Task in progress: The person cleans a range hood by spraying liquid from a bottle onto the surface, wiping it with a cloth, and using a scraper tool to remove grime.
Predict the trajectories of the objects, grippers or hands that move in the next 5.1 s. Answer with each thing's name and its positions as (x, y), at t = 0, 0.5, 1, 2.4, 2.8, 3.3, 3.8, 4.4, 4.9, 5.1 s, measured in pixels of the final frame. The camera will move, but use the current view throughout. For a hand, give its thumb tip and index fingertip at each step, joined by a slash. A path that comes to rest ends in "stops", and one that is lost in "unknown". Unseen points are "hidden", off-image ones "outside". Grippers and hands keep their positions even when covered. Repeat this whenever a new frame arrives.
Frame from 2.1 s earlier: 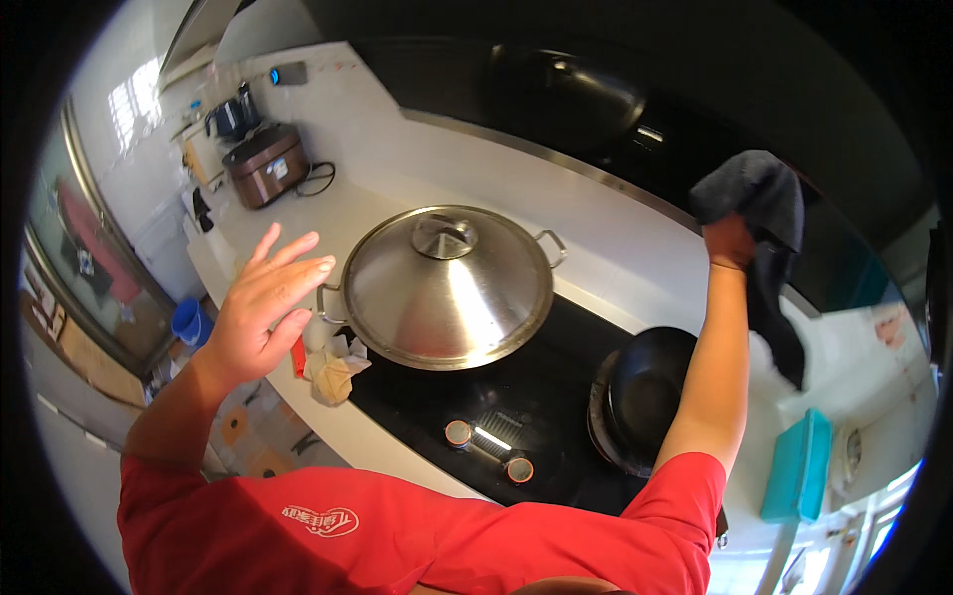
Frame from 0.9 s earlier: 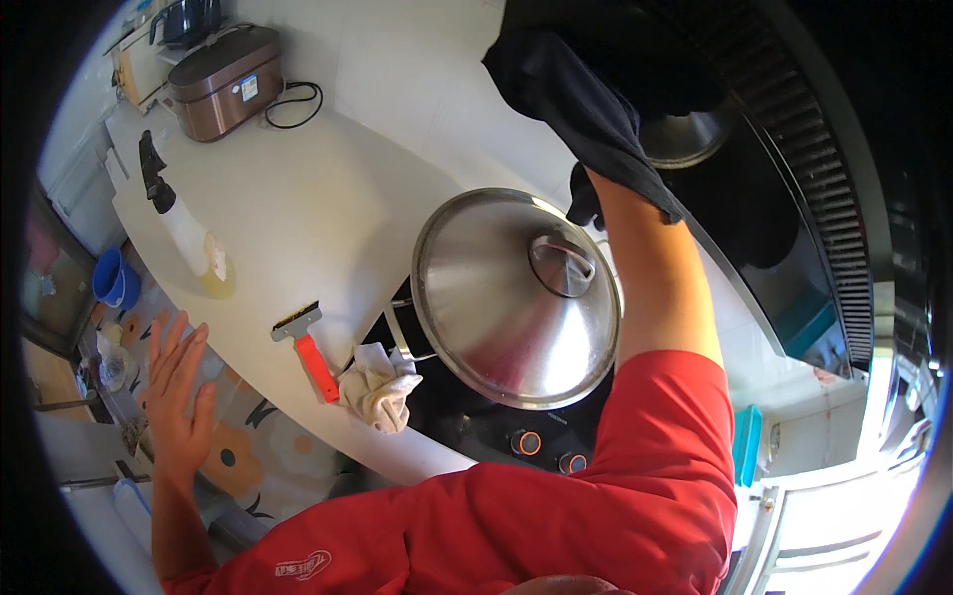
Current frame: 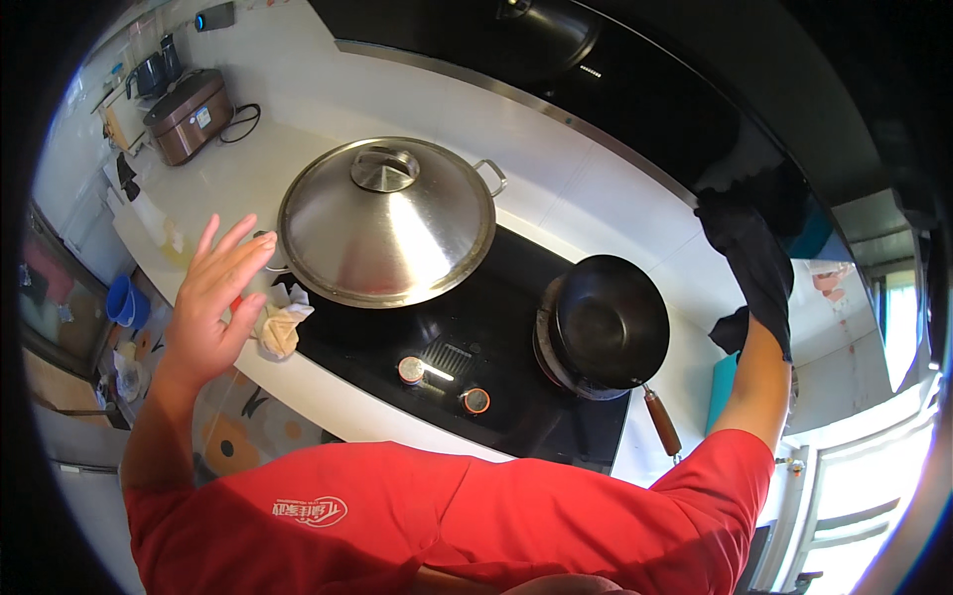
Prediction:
dark navy cleaning cloth: (752, 260) (761, 354) (663, 404) (741, 228) (724, 265) (644, 194) (451, 77) (765, 262) (544, 110) (441, 66)
left hand: (252, 296)/(272, 248) (561, 354)/(610, 277) (703, 332)/(704, 323) (727, 225)/(738, 238) (740, 255)/(760, 263) (665, 187)/(666, 193) (456, 80)/(468, 87) (779, 232)/(795, 249) (570, 94)/(593, 73) (457, 55)/(463, 32)
right hand: (754, 229)/(757, 216) (788, 309)/(797, 294) (745, 363)/(713, 361) (637, 490)/(633, 485) (634, 490)/(629, 485) (631, 487)/(625, 482) (604, 502)/(600, 497) (613, 526)/(606, 522) (623, 480)/(613, 478) (612, 468)/(602, 461)

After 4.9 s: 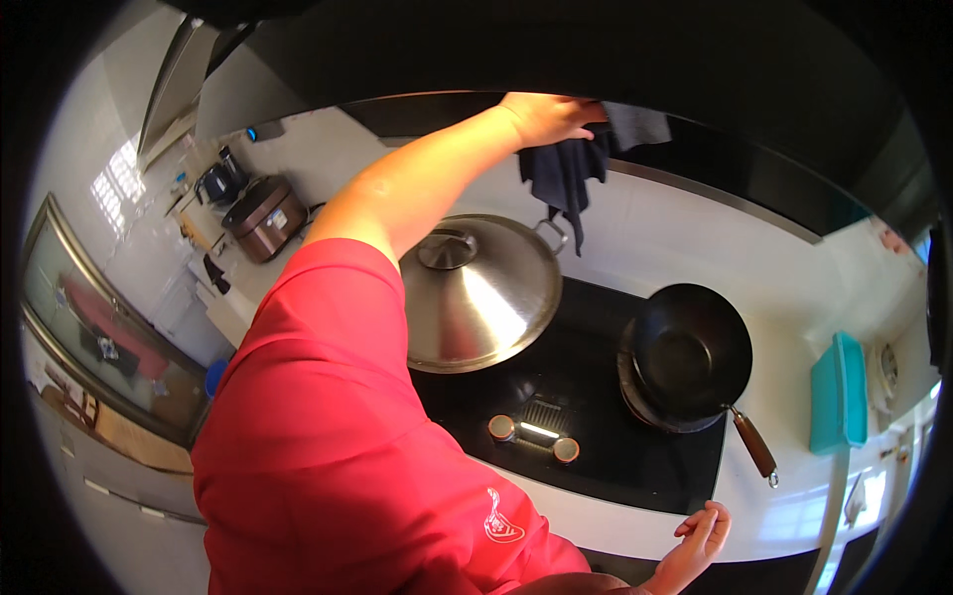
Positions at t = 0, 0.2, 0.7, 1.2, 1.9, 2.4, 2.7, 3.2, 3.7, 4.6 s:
dark navy cleaning cloth: (573, 161) (474, 144) (404, 136) (586, 128) (782, 299) (599, 314) (338, 309) (247, 378) (251, 387) (254, 409)
left hand: (590, 138)/(603, 111) (484, 130)/(482, 107) (396, 111)/(360, 101) (613, 160)/(607, 150) (825, 302)/(821, 313) (649, 296)/(645, 306) (346, 249)/(343, 287) (227, 329)/(256, 324) (223, 326)/(259, 342) (224, 360)/(247, 357)
right hand: (714, 508)/(704, 509) (700, 498)/(690, 492) (643, 510)/(636, 504) (683, 556)/(683, 550) (782, 527)/(775, 522) (596, 420)/(610, 404) (484, 494)/(556, 477) unknown

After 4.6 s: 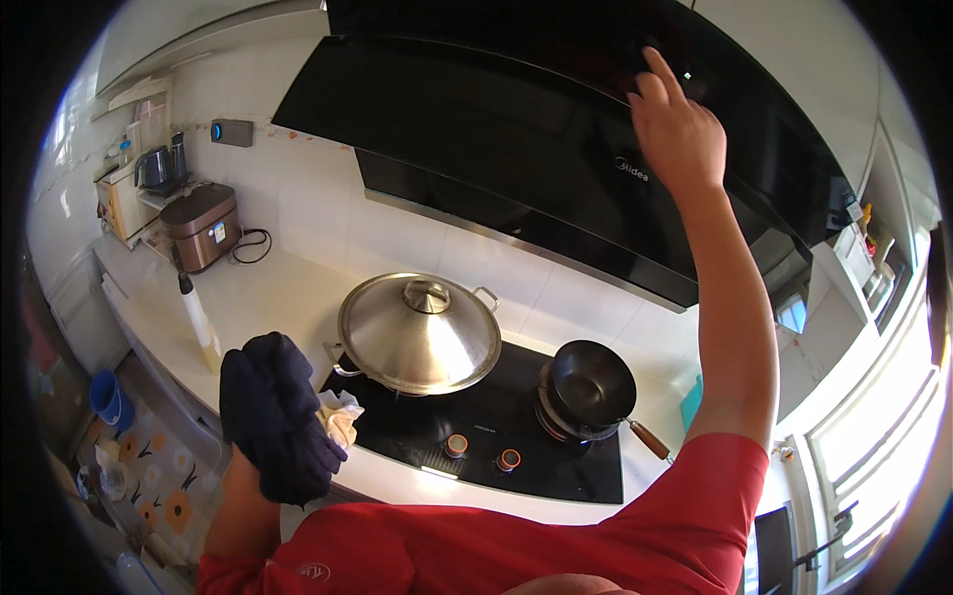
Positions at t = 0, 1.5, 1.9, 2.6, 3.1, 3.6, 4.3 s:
dark navy cleaning cloth: (277, 414) (296, 404) (295, 404) (298, 402) (297, 404) (292, 411) (293, 422)
left hand: (243, 359)/(278, 358) (284, 364)/(296, 353) (298, 364)/(307, 359) (319, 365)/(317, 359) (313, 361)/(312, 365) (311, 371)/(310, 375) (296, 366)/(302, 381)
right hand: (639, 98)/(652, 88) (673, 119)/(692, 125) (674, 121)/(693, 124) (691, 123)/(709, 132) (674, 117)/(692, 124) (678, 119)/(697, 123) (683, 78)/(708, 122)

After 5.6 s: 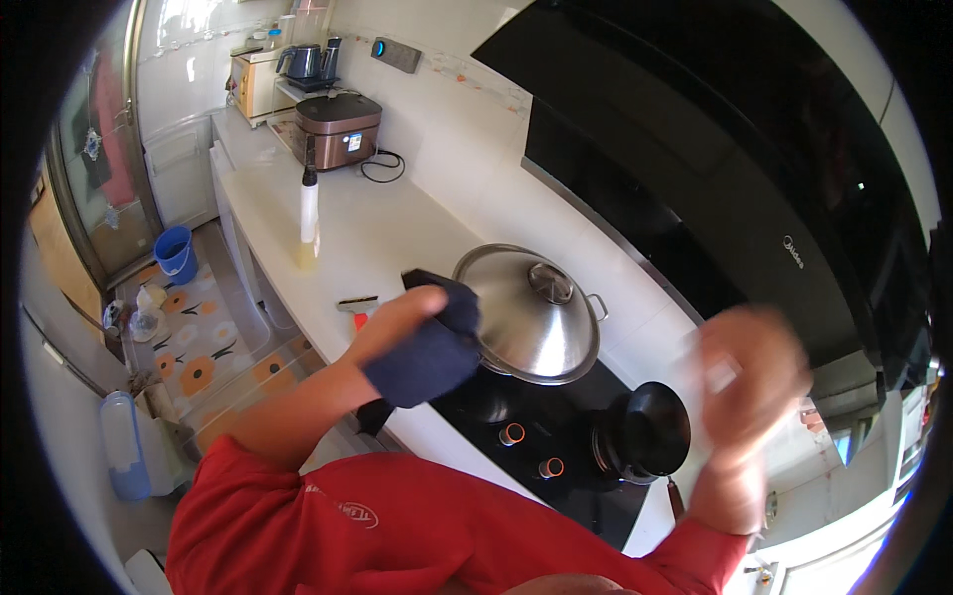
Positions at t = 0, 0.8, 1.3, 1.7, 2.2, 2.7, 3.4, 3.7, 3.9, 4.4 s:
dark navy cleaning cloth: (427, 353) (606, 427) (869, 476) (858, 405) (758, 138) (599, 49) (794, 275) (839, 381) (848, 414) (853, 444)
left hand: (468, 335)/(467, 317) (597, 324)/(597, 325) (536, 108)/(553, 119) (541, 92)/(552, 113) (546, 86)/(567, 116) (504, 89)/(567, 120) (576, 172)/(610, 195) (623, 209)/(651, 235) (631, 221)/(656, 247) (643, 268)/(651, 292)
right hand: (691, 359)/(717, 343) (676, 493)/(679, 452) unknown

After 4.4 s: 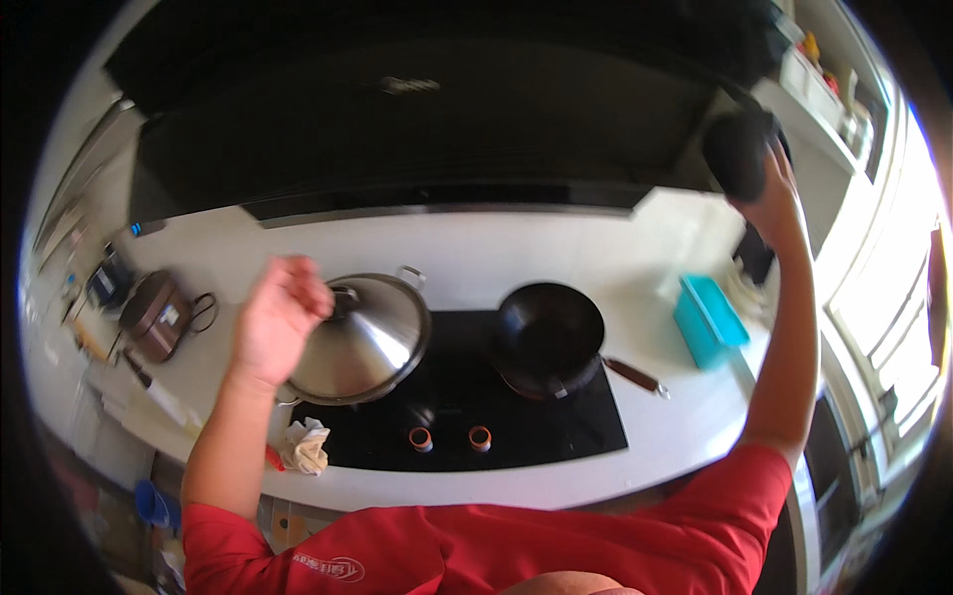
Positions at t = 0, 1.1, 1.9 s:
dark navy cleaning cloth: (742, 161) (427, 428) (235, 454)
left hand: (275, 263)/(307, 268) (429, 450)/(408, 391) (217, 465)/(185, 429)
right hand: (732, 192)/(760, 137) (419, 426)/(415, 422) outside

